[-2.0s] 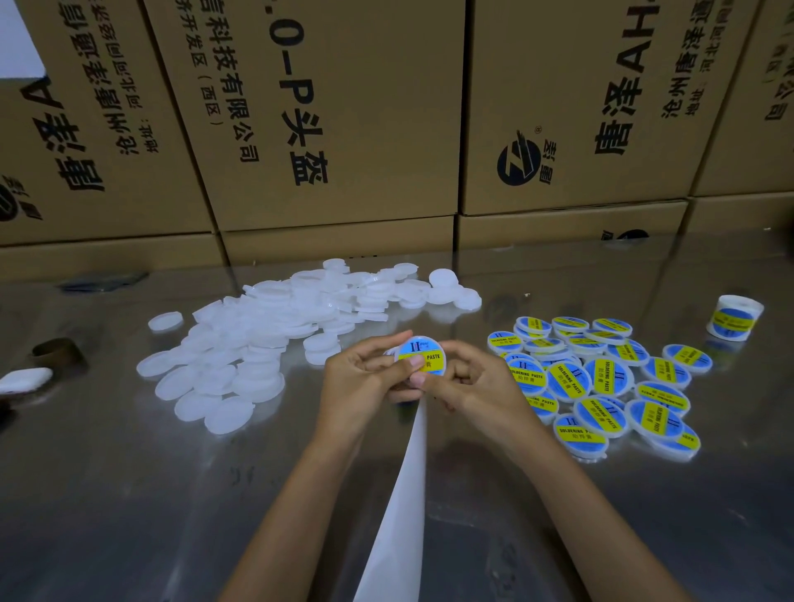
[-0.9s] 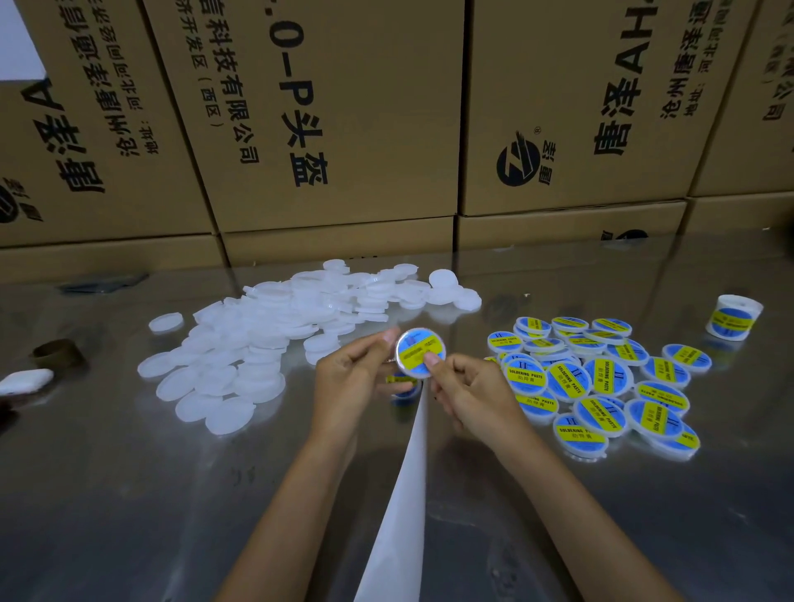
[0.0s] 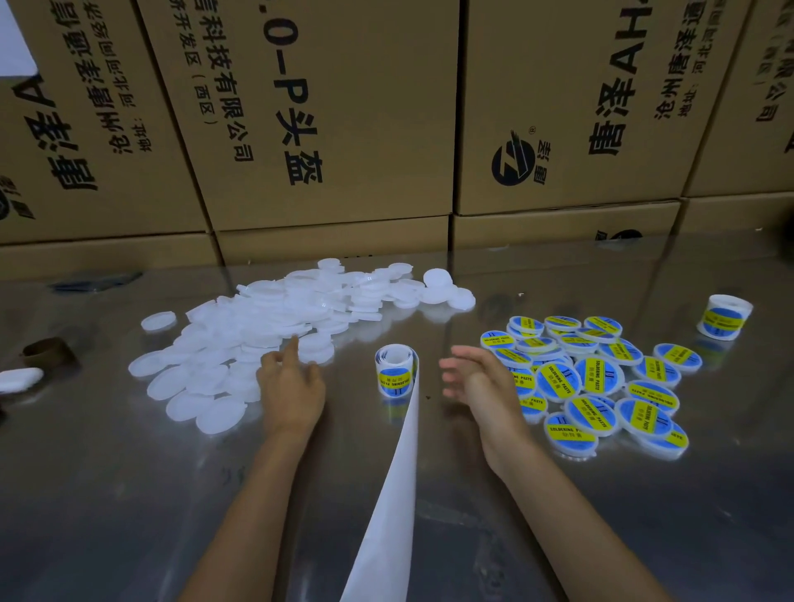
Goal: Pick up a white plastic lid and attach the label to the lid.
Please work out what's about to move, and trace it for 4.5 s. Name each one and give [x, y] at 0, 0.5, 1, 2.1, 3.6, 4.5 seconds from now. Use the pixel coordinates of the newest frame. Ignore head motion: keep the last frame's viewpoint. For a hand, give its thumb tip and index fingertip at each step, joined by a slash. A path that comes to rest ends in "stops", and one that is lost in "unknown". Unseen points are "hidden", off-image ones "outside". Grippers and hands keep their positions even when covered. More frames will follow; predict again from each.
white plastic lid: hidden hidden [311, 348] [392, 358] [362, 365] [380, 368]
left hand: [308, 364]/[292, 335] [317, 349]/[319, 344] [325, 343]/[311, 336] [400, 360]/[399, 338] [368, 361]/[370, 349] [382, 367]/[390, 358]
right hand: [461, 369]/[450, 351] [428, 366]/[428, 348] [425, 370]/[424, 355] [429, 353]/[420, 348] [399, 388]/[424, 373] [407, 388]/[416, 373]

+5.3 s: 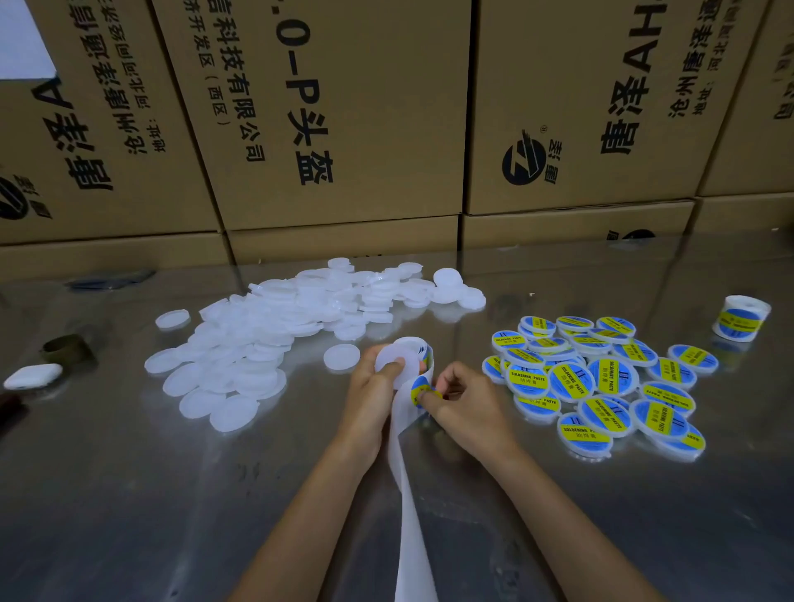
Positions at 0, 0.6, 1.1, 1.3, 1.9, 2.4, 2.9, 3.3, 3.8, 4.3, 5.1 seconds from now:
white plastic lid: [397, 364] [390, 351] [425, 352] [430, 352] [432, 348] [435, 340] [446, 349] [428, 357] [438, 355] [425, 363] [431, 357]
round blue and yellow label: [422, 392] [443, 361] [433, 357] [436, 356] [433, 349] [435, 340] [446, 349] [428, 357] [438, 355] [425, 363] [431, 357]
left hand: [399, 364]/[405, 352] [394, 354]/[391, 320] [409, 333]/[431, 321] [412, 335]/[435, 321] [417, 341]/[439, 318] [418, 331]/[435, 312] [446, 361]/[442, 322] [430, 348]/[418, 337] [440, 376]/[437, 323] [420, 342]/[415, 347] [427, 361]/[426, 332]
right hand: [420, 394]/[441, 400] [445, 364]/[462, 359] [425, 355]/[451, 356] [427, 354]/[453, 357] [425, 349]/[452, 349] [411, 351]/[448, 333] [463, 329]/[456, 348] [434, 341]/[420, 341] [445, 339]/[433, 325] [408, 377]/[409, 342] [443, 341]/[431, 334]

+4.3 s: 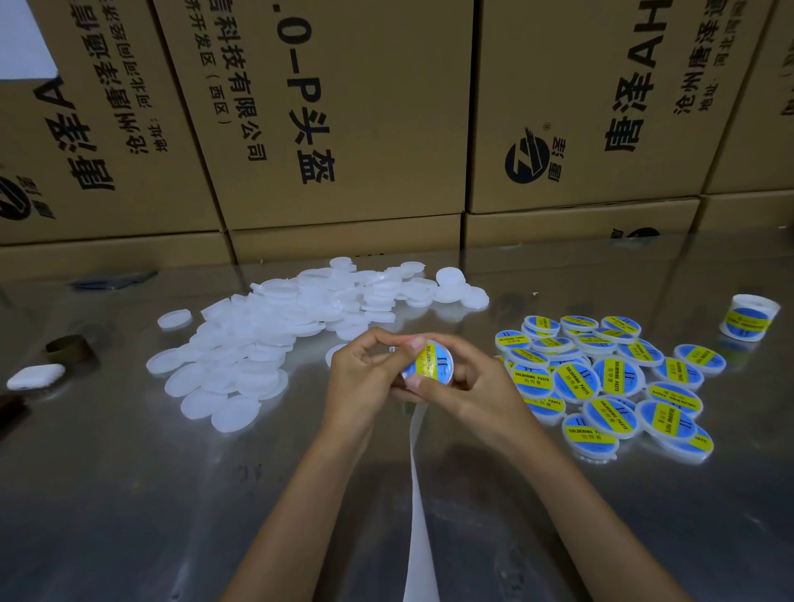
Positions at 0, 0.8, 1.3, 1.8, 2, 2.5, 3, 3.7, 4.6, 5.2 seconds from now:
white plastic lid: [428, 364] [434, 358] [426, 363] [423, 360] [426, 357] [546, 361] [555, 404] stops
white plastic lid: [335, 356] [335, 356] [335, 356] [335, 356] [335, 356] [335, 356] [353, 361] [410, 343] [362, 362] [379, 378]
round blue and yellow label: [428, 364] [434, 358] [426, 363] [423, 360] [426, 357] [546, 361] [555, 404] stops
left hand: [423, 342]/[417, 347] [430, 361]/[428, 332] [421, 346]/[413, 346] [415, 349]/[415, 337] [398, 335]/[412, 329] [326, 366]/[330, 343] [356, 365]/[350, 361] [401, 332]/[416, 330] [370, 358]/[378, 336] [402, 388]/[405, 366]
right hand: [410, 377]/[411, 342] [446, 341]/[433, 333] [437, 351]/[426, 340] [425, 355]/[450, 401] [432, 352]/[441, 400] [518, 355]/[497, 355] [487, 368]/[471, 364] [413, 372]/[432, 324] [429, 386]/[416, 363] [426, 381]/[424, 361]

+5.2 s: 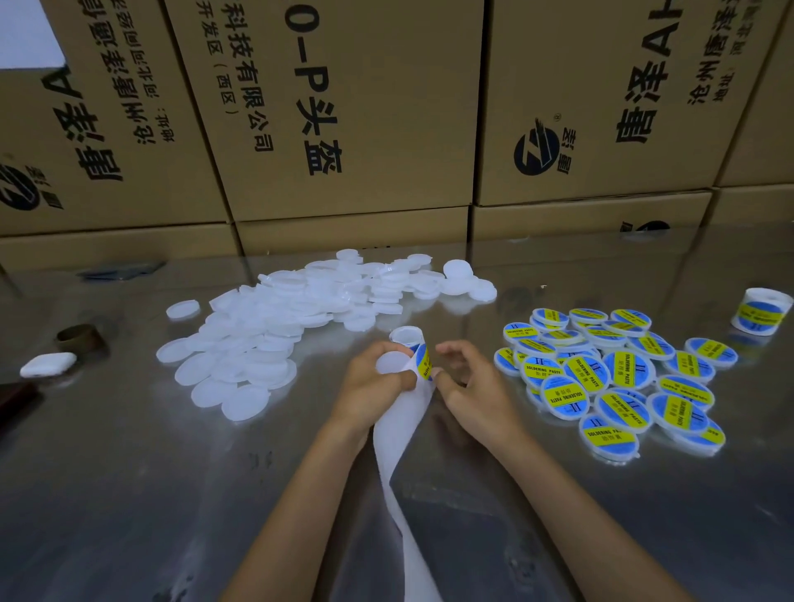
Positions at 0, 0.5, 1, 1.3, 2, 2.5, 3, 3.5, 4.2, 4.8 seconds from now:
white plastic lid: [393, 365] [402, 367] [406, 369] [403, 369] [388, 346] [435, 338] [448, 341] [448, 336] [456, 340] [449, 344]
round blue and yellow label: [423, 362] [423, 379] [425, 384] [425, 387] [443, 353] [447, 344] stops
left hand: [411, 379]/[414, 357] [426, 370]/[428, 358] [426, 363]/[431, 364] [423, 360]/[429, 363] [372, 330]/[396, 324] [415, 333]/[442, 314] [432, 333]/[453, 311] [429, 330]/[449, 310] [438, 328]/[462, 311] [450, 357]/[442, 319]
right hand: [434, 372]/[432, 352] [429, 376]/[429, 365] [435, 377]/[436, 371] [436, 382]/[441, 383] [447, 357]/[461, 352] [436, 342]/[466, 343] [437, 344]/[466, 345] [433, 343]/[466, 338] [465, 325]/[480, 371] [459, 323]/[445, 346]

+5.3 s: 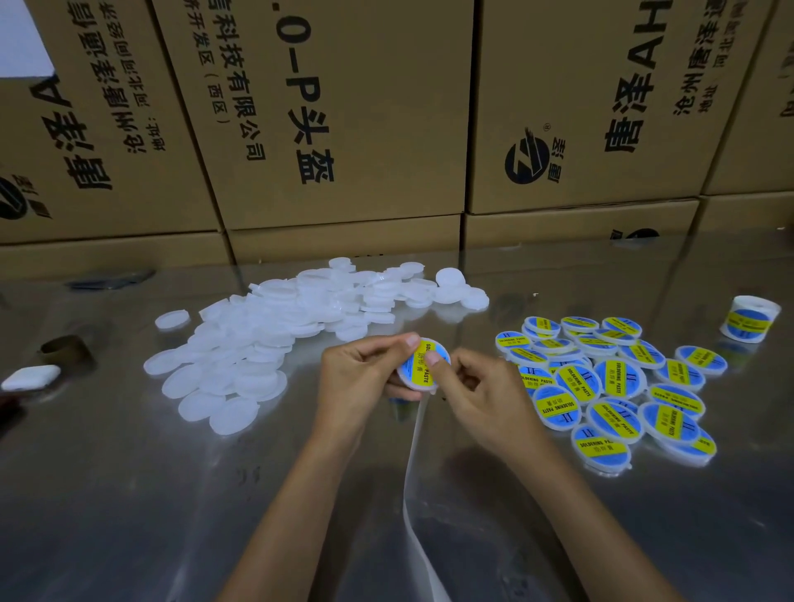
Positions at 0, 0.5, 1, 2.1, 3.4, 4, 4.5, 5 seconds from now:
white plastic lid: [423, 364] [425, 364] [430, 354] [420, 363] [535, 346] [538, 356] stops
white plastic lid: hidden hidden hidden [353, 330] [353, 330] [353, 330] [372, 326] [385, 324]
label roll with backing strip: hidden hidden hidden hidden [408, 369] [387, 366] [429, 363] [427, 365]
round blue and yellow label: [423, 364] [425, 364] [430, 354] [420, 363] [535, 346] [538, 356] stops
left hand: [420, 338]/[422, 336] [432, 358]/[421, 340] [425, 337]/[426, 327] [413, 331]/[413, 342] [400, 350]/[405, 333] [348, 366]/[362, 346] [376, 347]/[389, 331] [388, 329]/[380, 327]
right hand: [430, 356]/[456, 391] [450, 339]/[444, 376] [440, 350]/[429, 343] [426, 360]/[422, 342] [551, 352]/[548, 376] [478, 361]/[481, 381] [460, 363]/[458, 375] [472, 355]/[466, 366]

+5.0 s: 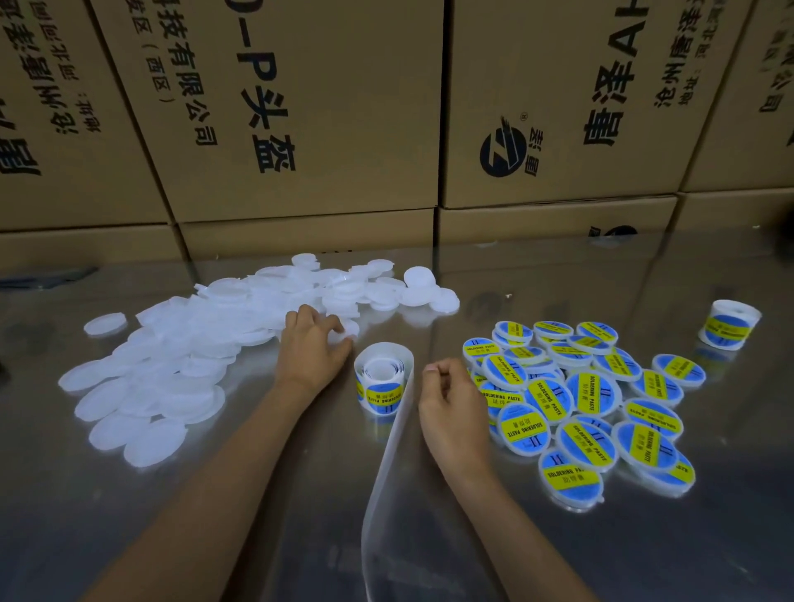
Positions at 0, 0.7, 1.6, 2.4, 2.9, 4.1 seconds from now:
white plastic lid: [342, 330] [313, 371] [350, 407] [349, 411] [344, 409] [378, 377]
label roll with backing strip: [383, 380] [383, 380] [373, 378] [368, 381] [361, 379] hidden
round blue and yellow label: hidden hidden [382, 409] [384, 430] [422, 422] [386, 378]
left hand: [346, 336]/[338, 333] [315, 372]/[305, 342] [379, 397]/[388, 401] [381, 398]/[390, 410] [379, 392]/[379, 410] [363, 368]/[390, 336]
right hand: [434, 368]/[426, 382] [427, 388]/[418, 348] [387, 408]/[390, 391] [384, 419]/[400, 421] [422, 415]/[435, 420] [375, 378]/[406, 375]

